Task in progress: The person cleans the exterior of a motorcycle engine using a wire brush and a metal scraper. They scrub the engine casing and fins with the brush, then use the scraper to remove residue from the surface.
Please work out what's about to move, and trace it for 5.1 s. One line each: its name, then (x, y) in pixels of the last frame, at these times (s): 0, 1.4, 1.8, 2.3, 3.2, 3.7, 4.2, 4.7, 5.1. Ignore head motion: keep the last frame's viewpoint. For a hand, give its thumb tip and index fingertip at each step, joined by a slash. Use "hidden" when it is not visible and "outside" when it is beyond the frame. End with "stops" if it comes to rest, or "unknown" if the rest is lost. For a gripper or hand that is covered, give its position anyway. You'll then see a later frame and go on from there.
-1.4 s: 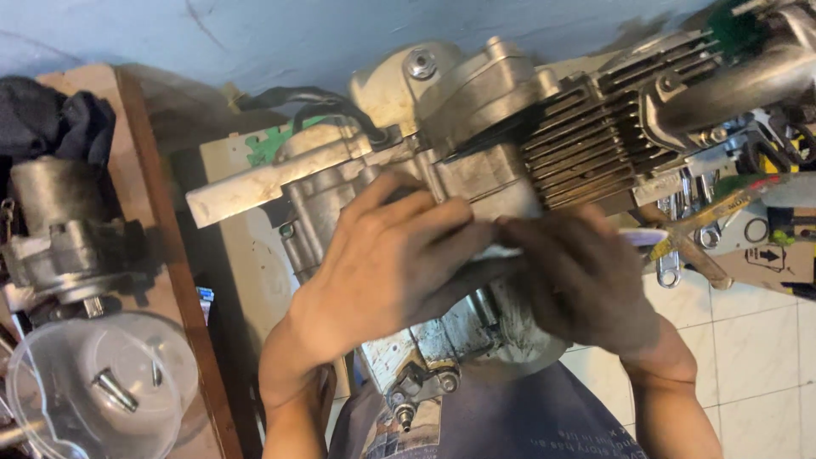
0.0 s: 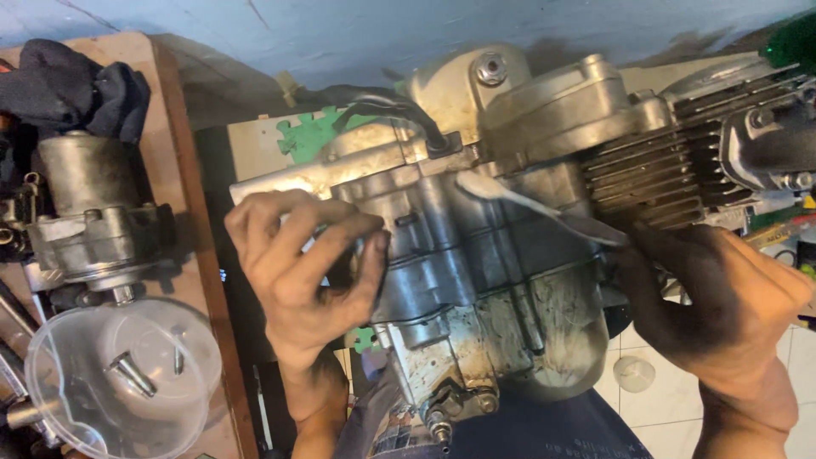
white and pink toothbrush: (542, 210) (516, 300) (584, 310) (547, 333) (485, 301) (504, 311) (466, 322) (500, 319) (531, 304)
left hand: (376, 231)/(372, 222) (413, 336)/(422, 304) (400, 336)/(403, 314) (414, 344)/(415, 319) (401, 343)/(401, 312) (388, 330)/(392, 309) (380, 332)/(388, 312) (388, 337)/(392, 312) (392, 335)/(400, 314)
right hand: (634, 251)/(645, 233) (612, 295)/(620, 284) (642, 304)/(649, 287) (623, 318)/(627, 299) (575, 296)/(580, 281) (595, 298)/(601, 291) (563, 309)/(559, 302) (588, 316)/(585, 299) (636, 324)/(626, 311)

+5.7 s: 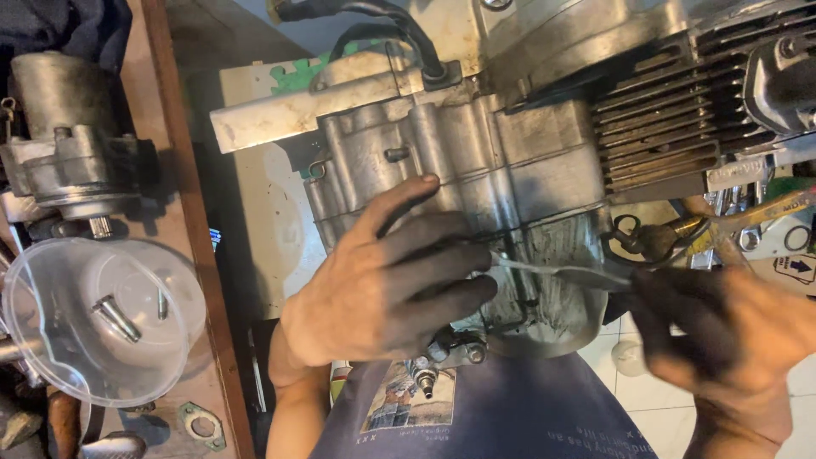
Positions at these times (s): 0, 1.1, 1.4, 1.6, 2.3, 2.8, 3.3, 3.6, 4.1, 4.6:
white and pink toothbrush: (556, 272) (612, 341) (552, 262) (558, 274) (653, 259) (581, 244) (562, 230) (585, 303) (595, 312) (612, 246)
left hand: (463, 318)/(485, 296) (446, 267)/(476, 245) (452, 262)/(482, 238) (453, 261)/(483, 236) (444, 255)/(476, 224) (471, 261)/(496, 234) (474, 249)/(481, 229) (467, 245)/(481, 222) (475, 247)/(489, 224) (480, 252)/(493, 228)
right hand: (641, 295)/(646, 283) (671, 337)/(679, 314) (639, 314)/(646, 294) (641, 324)/(647, 299) (676, 300)/(689, 286) (683, 255)/(693, 259) (645, 250)/(683, 241) (661, 297)/(677, 286) (670, 308)/(677, 297) (696, 301)/(704, 291)

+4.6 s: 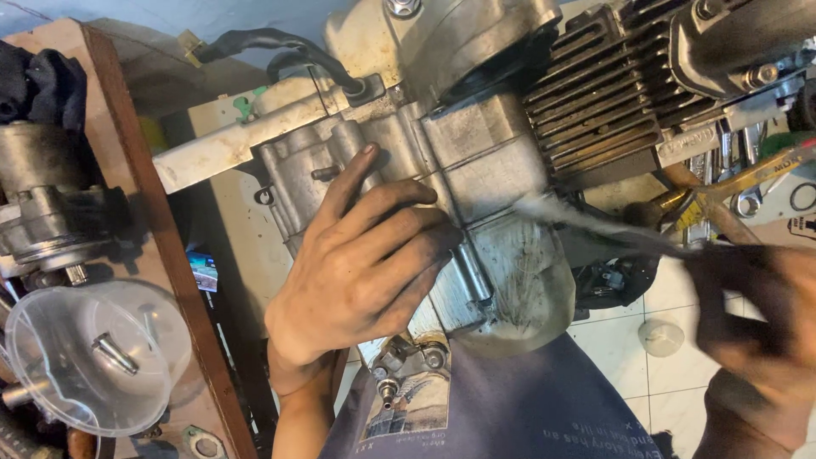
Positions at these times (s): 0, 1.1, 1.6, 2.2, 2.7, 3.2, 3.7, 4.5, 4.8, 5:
white and pink toothbrush: (608, 229) (625, 288) (656, 286) (676, 210) (644, 229) (631, 227) (601, 243) (580, 257) (578, 297) (577, 283)
left hand: (442, 263)/(450, 238) (477, 292)/(494, 241) (489, 285)/(488, 248) (467, 289)/(492, 245) (464, 290)/(494, 240) (474, 290)/(495, 251) (494, 288)/(497, 249) (492, 294)/(507, 253) (484, 328)/(486, 306) (489, 333)/(480, 303)
right hand: (704, 279)/(711, 267) (702, 353)/(715, 348) (715, 357)/(722, 340) (755, 293)/(753, 278) (750, 279)/(749, 266) (751, 240)/(759, 220) (688, 270)/(689, 269) (648, 277)/(660, 269) (642, 298)/(648, 287) (647, 285)/(656, 289)

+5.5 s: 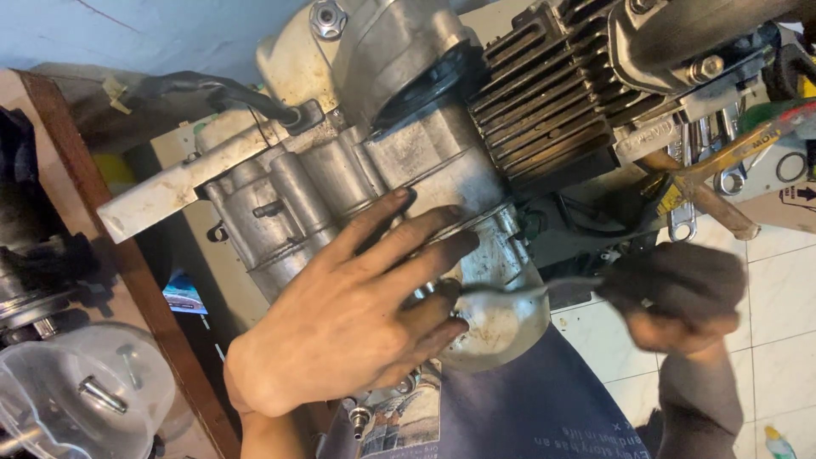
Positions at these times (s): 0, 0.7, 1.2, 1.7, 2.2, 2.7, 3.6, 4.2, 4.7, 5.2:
white and pink toothbrush: (529, 292) (527, 277) (545, 273) (552, 240) (569, 199) (492, 199) (552, 178) (515, 130) (497, 140) (464, 160)
left hand: (458, 344)/(438, 312) (434, 311)/(427, 267) (419, 281)/(414, 252) (423, 289)/(443, 248) (456, 284)/(459, 234) (427, 257)/(386, 176) (444, 295)/(410, 184) (446, 279)/(390, 168) (432, 255)/(358, 152) (425, 269)/(357, 172)
right hand: (615, 277)/(631, 275) (613, 281)/(631, 283) (673, 287)/(672, 287) (658, 264)/(674, 245) (675, 209)/(688, 200) (582, 212)/(588, 183) (650, 212)/(659, 206) (622, 149)/(635, 145) (592, 154)/(618, 157) (556, 191)/(576, 167)

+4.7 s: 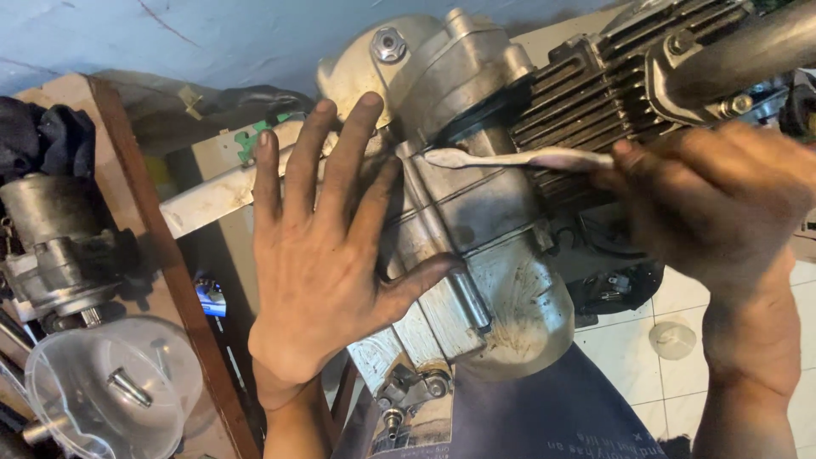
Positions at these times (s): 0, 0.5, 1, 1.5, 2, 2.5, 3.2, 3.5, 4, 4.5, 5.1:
white and pink toothbrush: (519, 158) (486, 175) (497, 185) (488, 204) (484, 219) (459, 185) (431, 228) (449, 145) (485, 194) (395, 203) (375, 205)
left hand: (458, 263)/(391, 165) (452, 276)/(389, 183) (440, 283)/(377, 192) (407, 257)/(333, 160) (398, 251)/(331, 159) (390, 248)/(329, 162) (345, 276)/(289, 207) (341, 279)/(289, 212) (357, 269)/(256, 177) (348, 268)/(227, 197) (340, 284)/(229, 227)
right hand: (610, 174)/(634, 178) (574, 207)/(593, 185) (584, 213)/(602, 194) (576, 235)/(589, 213) (564, 253)/(576, 241) (540, 232)/(562, 214) (517, 247)/(511, 215) (550, 187)/(574, 185) (563, 219)/(584, 216) (494, 234)/(489, 210) (461, 234)/(476, 217)

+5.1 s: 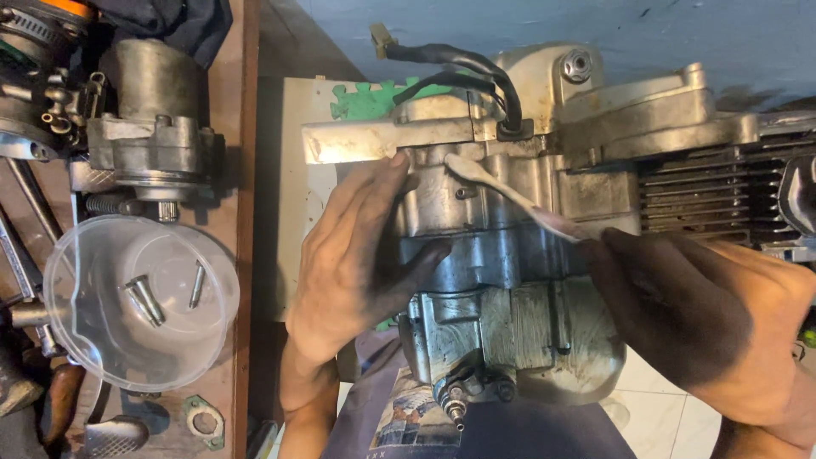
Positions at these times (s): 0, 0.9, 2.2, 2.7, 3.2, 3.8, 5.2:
white and pink toothbrush: (518, 199) (547, 167) (636, 136) (805, 283) (812, 299) hidden hidden
left hand: (445, 258)/(404, 164) (401, 220)/(384, 182) (398, 196)/(397, 170) (454, 216)/(425, 163) (454, 202)/(469, 168) (454, 149)/(458, 101) (558, 269)/(566, 243)
right hand: (603, 256)/(621, 245) (554, 230)/(580, 208) (696, 211)/(669, 188) (801, 335)/(784, 324) (787, 337)/(792, 338) (709, 271)/(736, 257) (592, 293)/(597, 281)

